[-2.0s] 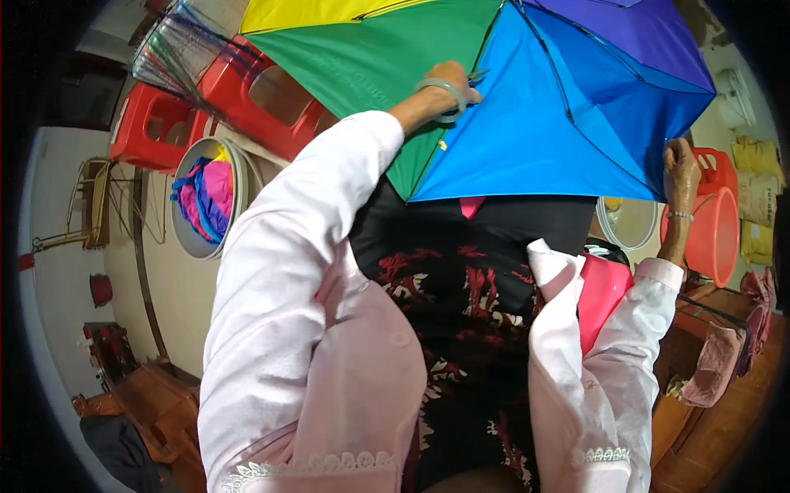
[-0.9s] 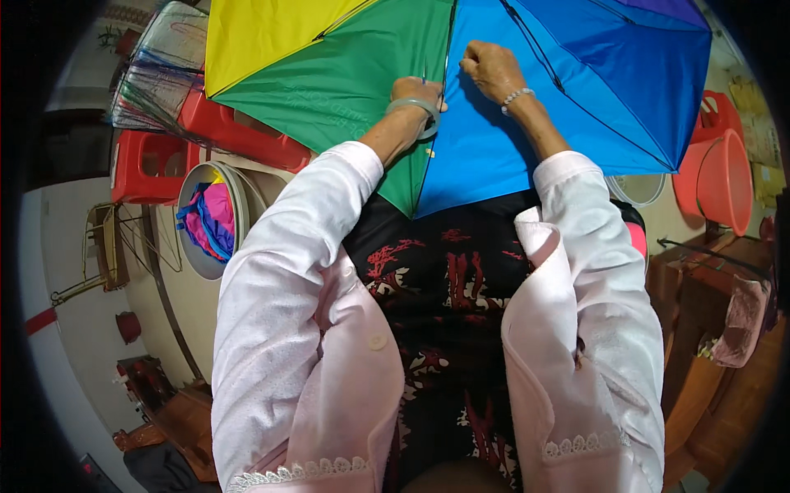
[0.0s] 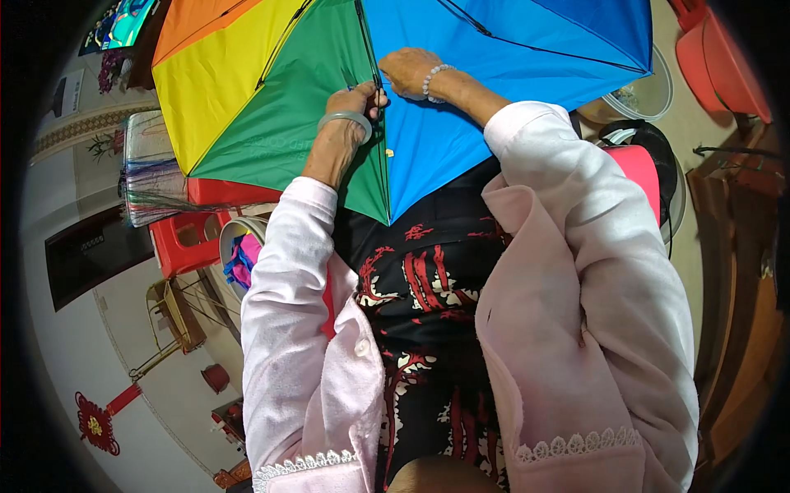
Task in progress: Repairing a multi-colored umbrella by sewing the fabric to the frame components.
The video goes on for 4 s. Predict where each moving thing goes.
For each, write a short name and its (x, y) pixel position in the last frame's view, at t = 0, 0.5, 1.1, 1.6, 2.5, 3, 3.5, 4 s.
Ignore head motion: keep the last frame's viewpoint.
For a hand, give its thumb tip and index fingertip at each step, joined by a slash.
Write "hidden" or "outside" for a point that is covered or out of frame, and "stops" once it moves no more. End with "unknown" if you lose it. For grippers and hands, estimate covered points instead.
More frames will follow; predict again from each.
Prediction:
blue-handled thread snips: (351, 85) (351, 80) (341, 87) (349, 80) (350, 76) (361, 77) (410, 74) (429, 101)
sewing needle with thread: (379, 70) (378, 76) (383, 77) (377, 72) (393, 74) (389, 54) (404, 45) (409, 44)
left hand: (372, 83)/(377, 90) (372, 78)/(377, 87) (358, 82)/(369, 88) (368, 79)/(375, 87) (371, 76)/(377, 84) (388, 80)/(382, 82) (399, 83)/(393, 75) (423, 107)/(418, 97)
right hand: (397, 77)/(391, 73) (381, 71)/(386, 71) (393, 74)/(398, 80) (381, 73)/(384, 74) (389, 52)/(399, 57) (379, 21)/(386, 26) (402, 11)/(405, 13) (411, 13)/(413, 16)

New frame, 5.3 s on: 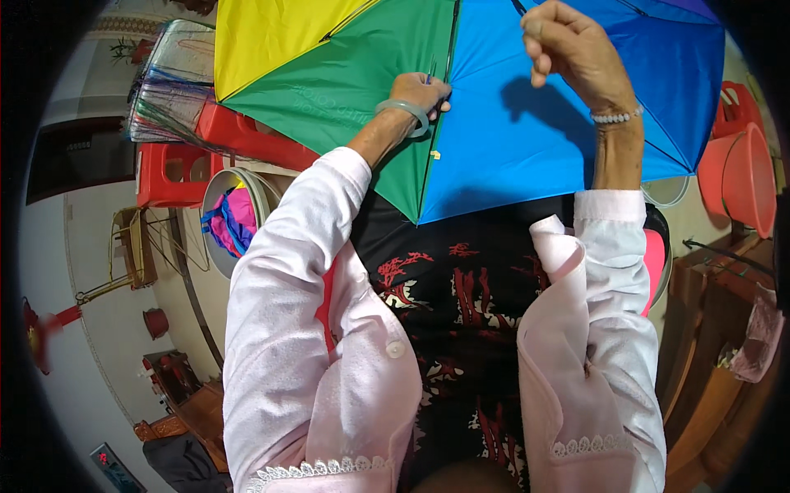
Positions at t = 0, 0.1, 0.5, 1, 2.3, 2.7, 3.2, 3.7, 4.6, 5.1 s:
blue-handled thread snips: (430, 75) (434, 72) (433, 72) (428, 71) (422, 71) (423, 70) (421, 70) (416, 74) (409, 82) (415, 78)
sewing needle with thread: hidden hidden (472, 77) (470, 82) (454, 87) (454, 87) (449, 80) (453, 83) stops
left hand: (454, 86)/(443, 95) (453, 88)/(445, 94) (454, 79)/(449, 89) (443, 81)/(446, 89) (438, 79)/(441, 89) (437, 80)/(438, 89) (440, 80)/(442, 91) (435, 81)/(442, 89) stops
right hand: (539, 13)/(538, 26) (517, 40)/(517, 52) (479, 73)/(483, 81) (476, 71)/(481, 73) (467, 90)/(467, 87) (463, 87)/(466, 87) (457, 82)/(459, 81) (459, 82)/(462, 83) (465, 102)/(474, 89) (463, 102)/(473, 88)

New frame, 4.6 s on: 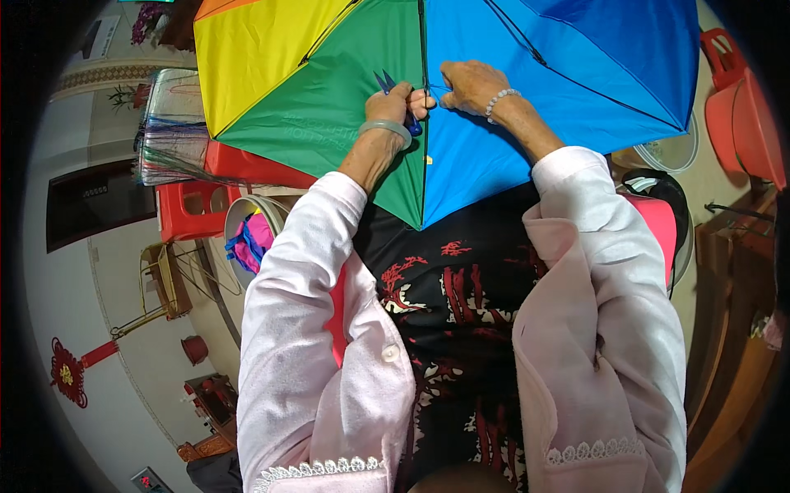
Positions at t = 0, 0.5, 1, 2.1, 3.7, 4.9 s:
rainbow umbrella: (442, 86) (439, 88) (440, 89) (444, 80) (446, 66) (449, 56)
blue-handled thread snips: (391, 91) (396, 85) (389, 90) (396, 79) (402, 77) (391, 65)
sewing needle with thread: (439, 85) (437, 85) (439, 86) (433, 80) (442, 51) (452, 53)
left hand: (409, 82)/(415, 89) (414, 81)/(422, 90) (405, 83)/(413, 89) (414, 79)/(418, 88) (423, 78)/(427, 89) (420, 63)/(419, 65)
right hand: (448, 100)/(455, 85) (447, 100)/(454, 84) (448, 101)/(455, 86) (441, 79)/(447, 77) (452, 47)/(457, 50) (454, 34)/(452, 29)

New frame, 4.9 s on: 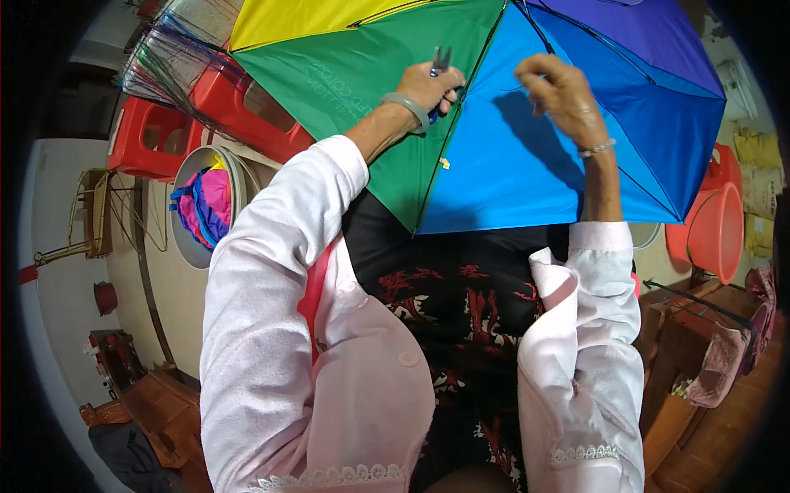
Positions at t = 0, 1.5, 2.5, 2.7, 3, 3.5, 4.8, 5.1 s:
rainbow umbrella: (494, 86) (508, 58) (496, 72) (495, 75) (496, 77) (494, 82) (503, 77) (502, 67)
blue-handled thread snips: (438, 70) (469, 88) (439, 49) (440, 52) (467, 62) (450, 66) (467, 81) (444, 105)
sewing needle with thread: (512, 89) (535, 66) (488, 73) (496, 76) (504, 65) (519, 97) (475, 80) hidden
left hand: (467, 81)/(462, 82) (476, 89)/(469, 85) (465, 61)/(458, 71) (465, 68)/(457, 79) (474, 75)/(465, 75) (449, 82)/(440, 77) (449, 82)/(443, 82) (444, 126)/(429, 113)
right hand: (526, 74)/(523, 69) (576, 51)/(571, 53) (510, 50)/(504, 53) (532, 44)/(524, 46) (539, 46)/(533, 46) (550, 53)/(544, 55) (488, 82)/(494, 83) (655, 56)/(645, 51)

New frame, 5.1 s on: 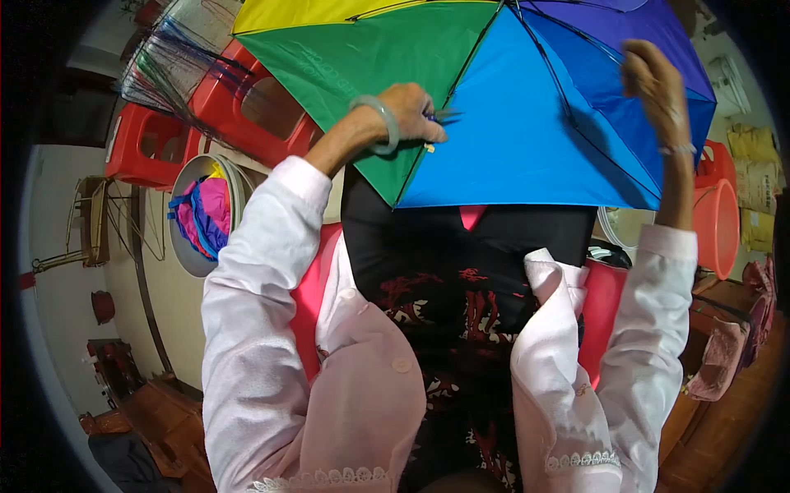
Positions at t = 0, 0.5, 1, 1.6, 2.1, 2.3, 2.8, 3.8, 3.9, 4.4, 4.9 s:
rainbow umbrella: (494, 80) (513, 78) (489, 63) outside outside outside outside (672, 40) (682, 54) (690, 71) (687, 76)
blue-handled thread snips: (439, 116) (440, 90) (378, 76) (278, 68) (304, 50) (314, 49) (486, 7) (604, 63) (614, 73) (626, 107) (631, 95)
left hand: (440, 136)/(426, 124) (434, 113)/(425, 105) outside/(330, 3) (284, 56)/(297, 64) (313, 56)/(328, 59) (327, 50)/(343, 57) (502, 7)/(512, 9) (613, 63)/(618, 59) (623, 74)/(627, 72) (640, 103)/(642, 110) (644, 91)/(648, 101)
right hand: (636, 66)/(628, 62) (589, 197)/(584, 185) (497, 190)/(484, 178) unknown

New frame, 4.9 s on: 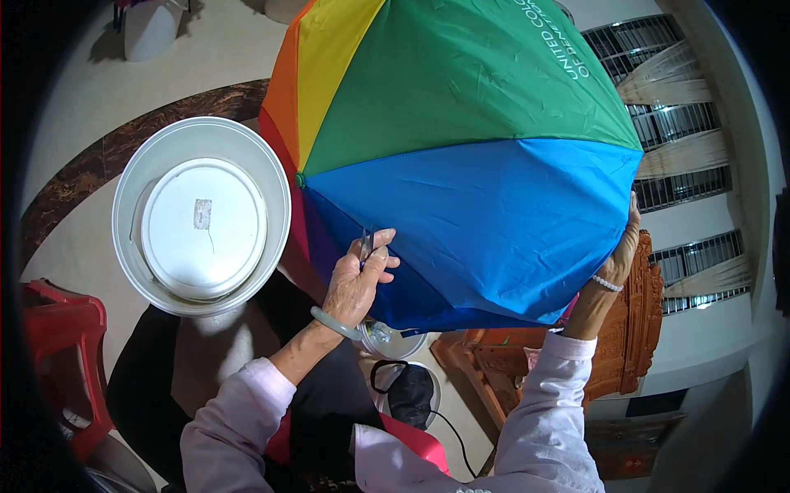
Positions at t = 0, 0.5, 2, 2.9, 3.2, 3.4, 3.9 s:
rainbow umbrella: (451, 160) (458, 155) (486, 180) (493, 183) (492, 183) (493, 183) (492, 165)
blue-handled thread snips: (367, 246) (491, 190) (540, 128) (539, 135) (539, 136) (533, 134) (441, 126)
left hand: (385, 245)/(391, 234) (476, 180)/(509, 143) (538, 145)/(526, 139) (532, 143)/(532, 134) (533, 145)/(530, 140) (526, 140)/(528, 131) (458, 129)/(452, 118)
right hand: (631, 203)/(624, 187) (629, 200)/(618, 184) (610, 220)/(602, 205) (612, 219)/(604, 208) (614, 219)/(600, 208) (615, 217)/(601, 204) (631, 195)/(623, 181)

